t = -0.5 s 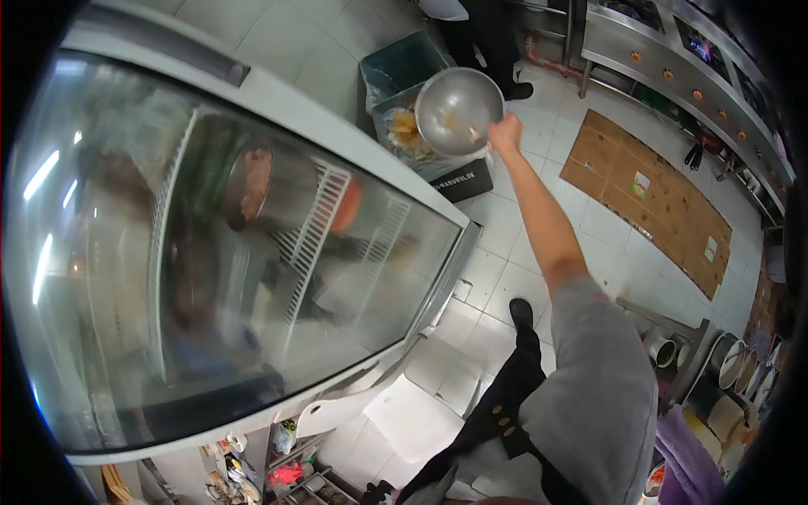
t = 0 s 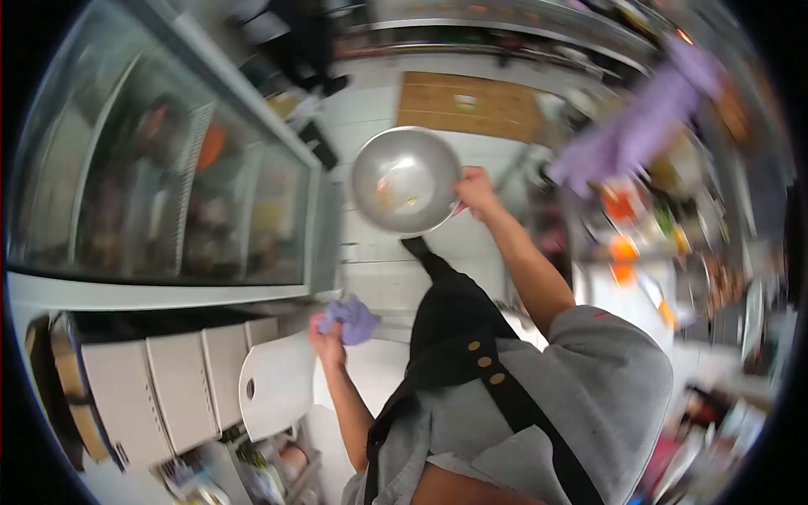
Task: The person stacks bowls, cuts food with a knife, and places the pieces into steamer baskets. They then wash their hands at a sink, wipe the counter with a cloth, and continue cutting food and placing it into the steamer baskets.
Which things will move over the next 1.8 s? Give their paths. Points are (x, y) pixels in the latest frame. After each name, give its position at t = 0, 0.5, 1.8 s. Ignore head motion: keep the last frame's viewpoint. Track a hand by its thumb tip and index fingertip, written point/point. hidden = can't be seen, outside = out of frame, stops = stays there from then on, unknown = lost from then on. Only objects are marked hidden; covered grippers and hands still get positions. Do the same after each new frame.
large steel mixing bowl: (405, 181) (697, 286) (746, 234)
small purple cloth: (351, 321) (422, 409) (716, 321)
left hand: (335, 326)/(326, 319) (426, 405)/(423, 399) (705, 322)/(701, 317)
right hand: (449, 183)/(447, 183) (712, 327)/(712, 325) (728, 323)/(720, 314)

